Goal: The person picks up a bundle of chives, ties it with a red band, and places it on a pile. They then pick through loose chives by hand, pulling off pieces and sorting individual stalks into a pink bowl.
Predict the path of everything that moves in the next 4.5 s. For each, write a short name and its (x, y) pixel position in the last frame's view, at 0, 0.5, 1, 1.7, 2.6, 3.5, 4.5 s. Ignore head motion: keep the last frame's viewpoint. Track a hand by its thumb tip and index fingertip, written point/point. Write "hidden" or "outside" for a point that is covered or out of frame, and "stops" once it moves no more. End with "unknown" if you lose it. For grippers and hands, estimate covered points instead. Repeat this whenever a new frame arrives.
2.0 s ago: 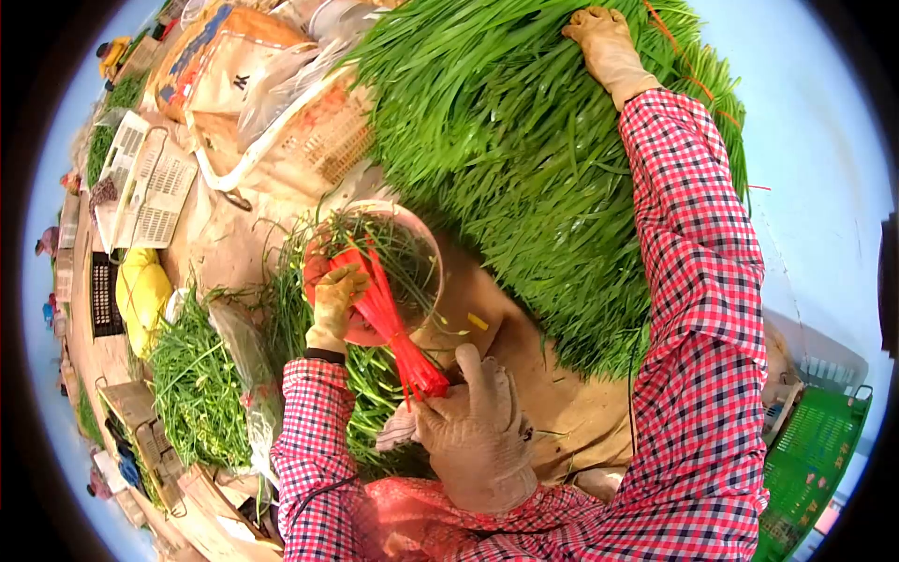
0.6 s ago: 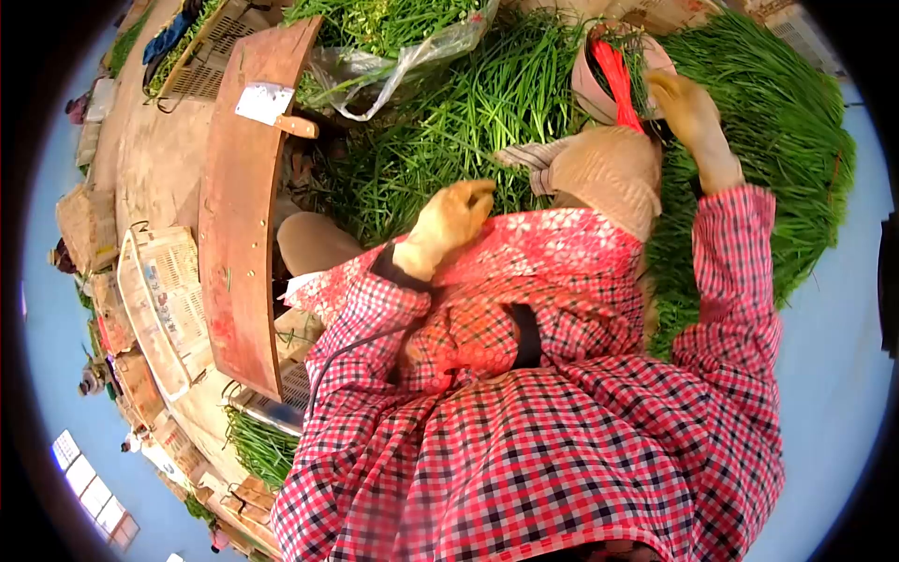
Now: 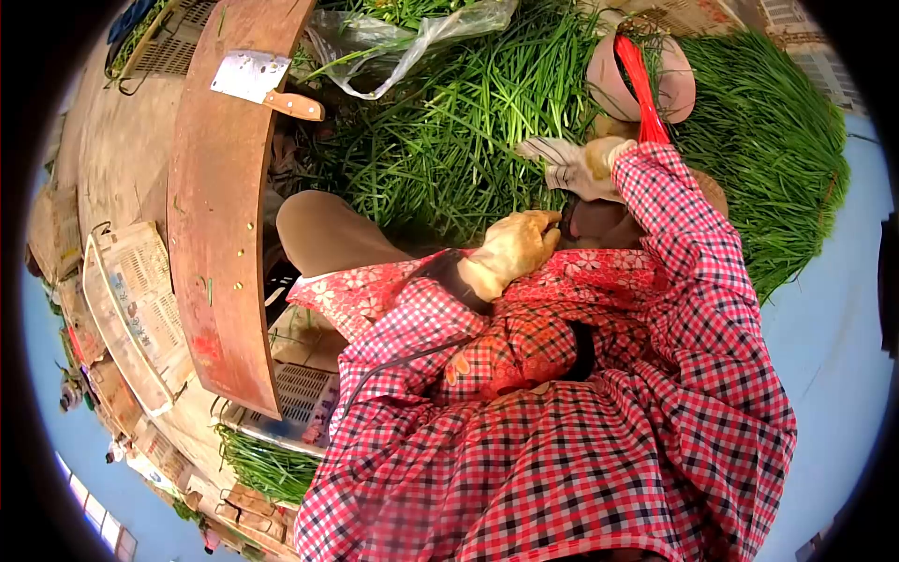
left hand: (557, 232)/(557, 216) (550, 198)/(547, 195) (501, 150)/(497, 154) (482, 129)/(469, 137) (541, 116)/(547, 124) (515, 148)/(522, 156) (470, 123)/(447, 130)
right hand: (593, 169)/(593, 162) (559, 144)/(560, 144) (498, 136)/(510, 135) (489, 215)/(495, 206) (565, 61)/(548, 65) (586, 62)/(563, 70) (557, 87)/(556, 85)

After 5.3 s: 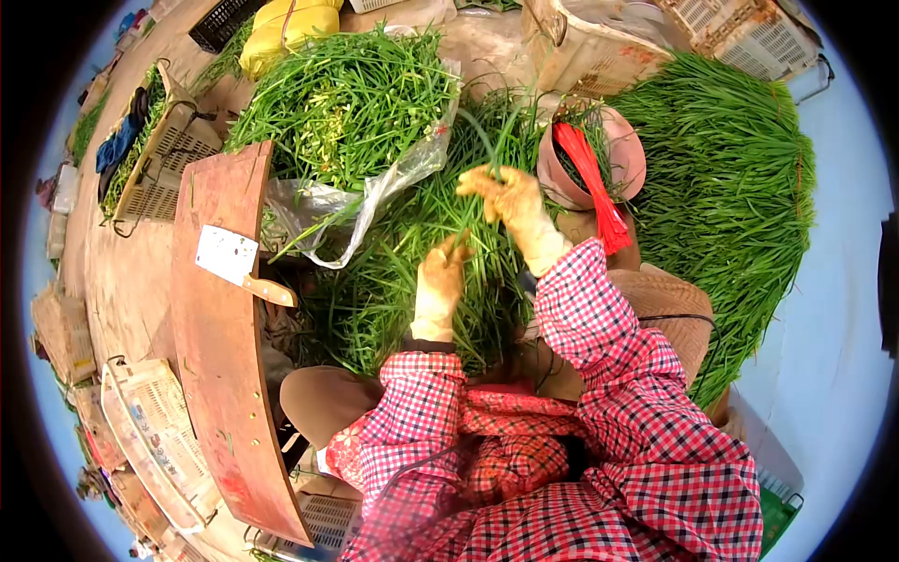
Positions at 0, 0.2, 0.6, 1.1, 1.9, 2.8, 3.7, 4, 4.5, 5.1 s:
small handful of thin chive stalks: (492, 162) (531, 118) (515, 155) (517, 179) (491, 185) (486, 198) (505, 196) (507, 194) (462, 192) (523, 209)
left hand: (458, 253)/(462, 240) (466, 261)/(469, 250) (480, 236)/(488, 239) (469, 252)/(479, 256) (436, 229)/(436, 233) (480, 238)/(475, 239) (480, 259)/(477, 250) (465, 250)/(459, 232) (417, 274)/(414, 267) (404, 237)/(399, 239)
right hand: (477, 172)/(473, 171) (512, 124)/(496, 133) (505, 157)/(490, 169) (514, 178)/(503, 184) (483, 188)/(481, 195) (475, 202)/(474, 202) (490, 201)/(486, 203) (492, 196)/(486, 200) (472, 213)/(463, 211) (511, 212)/(506, 215)

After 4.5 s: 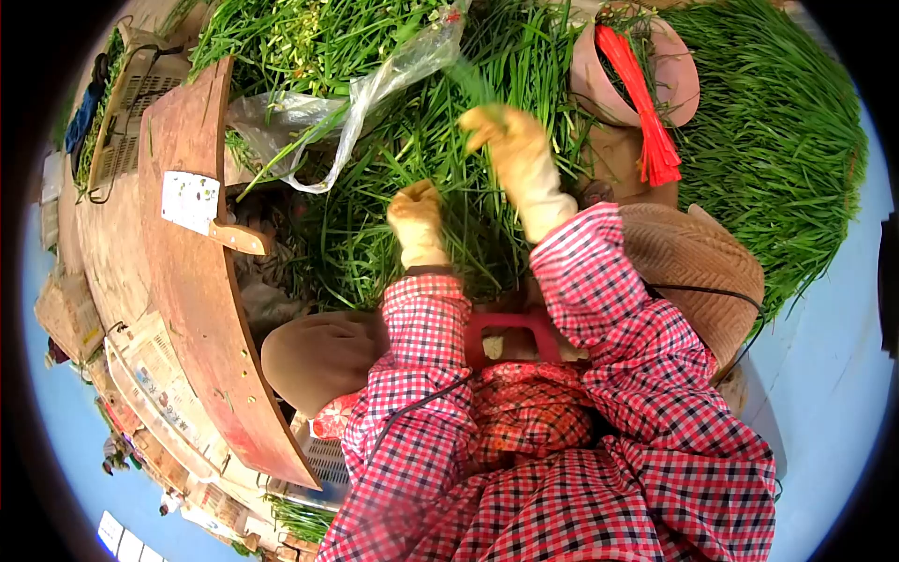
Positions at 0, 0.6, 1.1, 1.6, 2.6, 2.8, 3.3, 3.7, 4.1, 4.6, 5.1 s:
small handful of thin chive stalks: (478, 91) (554, 122) (551, 127) (576, 92) (542, 83) (546, 79) (564, 96) (591, 71) (639, 66) (740, 61) hidden
left hand: (424, 194)/(421, 186) (408, 151)/(403, 154) (453, 128)/(435, 120) (457, 163)/(444, 152) (476, 166)/(473, 154) (484, 158)/(487, 153) (475, 149)/(475, 150) (471, 157)/(471, 149) (477, 172)/(479, 155) (459, 158)/(477, 151) (458, 154)/(473, 148)
right hand: (491, 118)/(480, 116) (541, 124)/(533, 128) (542, 127)/(531, 133) (583, 96)/(561, 100) (539, 81)/(525, 83) (532, 84)/(525, 87) (546, 97)/(535, 96) (579, 74)/(560, 77) (637, 61)/(621, 66) (728, 59)/(723, 65) (674, 84)/(693, 73)

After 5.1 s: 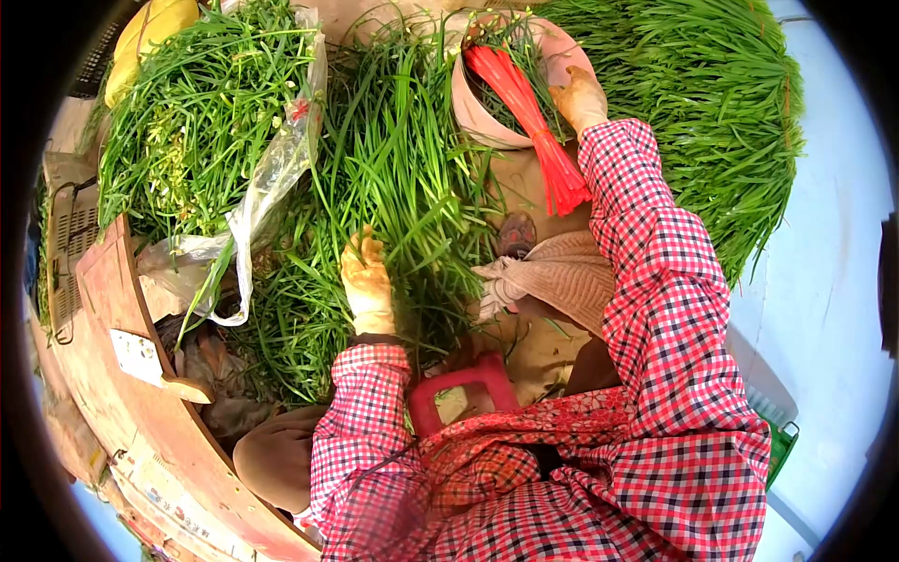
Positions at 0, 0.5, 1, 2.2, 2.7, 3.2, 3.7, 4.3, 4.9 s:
bundle of red ties: (535, 128) (537, 122) (553, 105) (544, 119) stops
left hand: (347, 243)/(362, 229) (348, 244)/(359, 231) (347, 244)/(356, 233) (364, 249)/(370, 241) (371, 245)/(369, 238) (361, 265)/(360, 257) (294, 282)/(294, 292) (273, 293)/(248, 310) (402, 222)/(394, 220)
right hand: (554, 86)/(572, 66) (531, 117)/(534, 105) (543, 97)/(547, 97) (322, 203)/(317, 205) (320, 251)/(312, 241) (361, 191)/(354, 183) (530, 63)/(528, 62) (398, 209)/(430, 167) (432, 212)/(446, 181)

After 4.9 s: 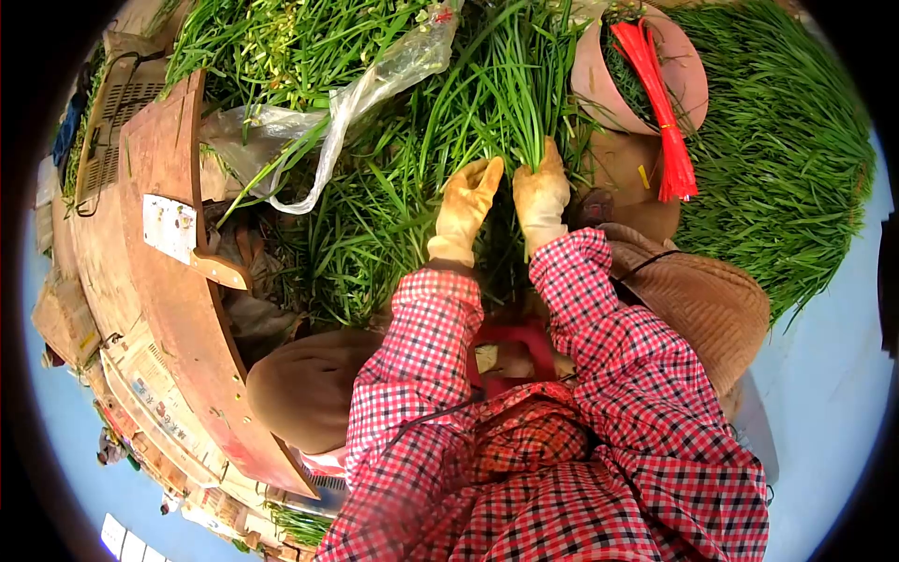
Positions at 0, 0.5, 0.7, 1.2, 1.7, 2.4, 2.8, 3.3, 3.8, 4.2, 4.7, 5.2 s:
bunch of broad chive leaves: (524, 112) (464, 131) (482, 132) (474, 133) (481, 132) hidden hidden hidden hidden hidden hidden hidden
single flat chive leaf: hidden hidden hidden hidden hidden hidden (580, 38) (543, 69) hidden hidden hidden hidden
fanned bunch of chives: hidden hidden hidden hidden hidden hidden hidden hidden (486, 128) (500, 136) (499, 140) (482, 167)
left hand: (499, 166)/(484, 165) (481, 189)/(481, 175) (498, 205)/(499, 187) (497, 206)/(498, 192) (496, 207)/(488, 192) (475, 169)/(458, 156) (489, 166)/(462, 148) (493, 145)/(475, 131) (490, 173)/(491, 170) (516, 181)/(515, 187) (508, 192)/(512, 191) (478, 232)/(470, 229)
right hand: (525, 166)/(546, 141) (516, 175)/(513, 158) (573, 100)/(560, 102) (510, 65)/(513, 57) (504, 67)/(511, 65) (539, 60)/(527, 61) (589, 35)/(566, 34) (543, 82)/(512, 80) (542, 80)/(537, 75) (548, 53)/(535, 53) (591, 46)/(570, 44) (547, 81)/(537, 76)

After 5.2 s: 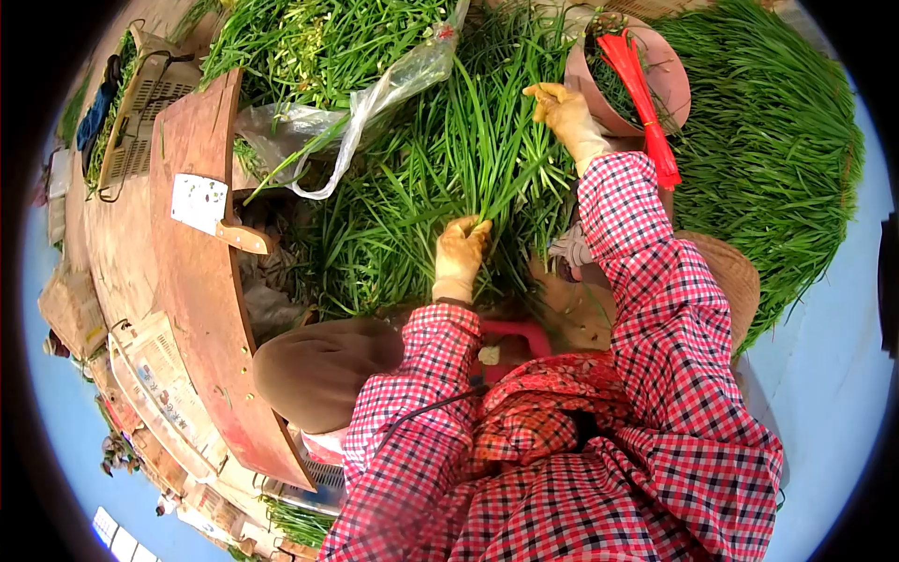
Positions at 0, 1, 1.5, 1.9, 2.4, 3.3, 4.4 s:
few budded chive stalks: hidden (508, 86) (528, 79) (503, 91) (531, 67) (571, 85) (460, 119)
left hand: (481, 228)/(474, 226) (489, 154)/(475, 144) (492, 150)/(484, 146) (505, 155)/(497, 152) (521, 169)/(512, 162) (459, 153)/(471, 156) (466, 161)/(465, 155)
right hand: (541, 90)/(533, 86) (495, 110)/(500, 110) (521, 88)/(514, 91) (500, 91)/(501, 102) (531, 69)/(513, 74) (565, 89)/(550, 98) (448, 123)/(446, 129)

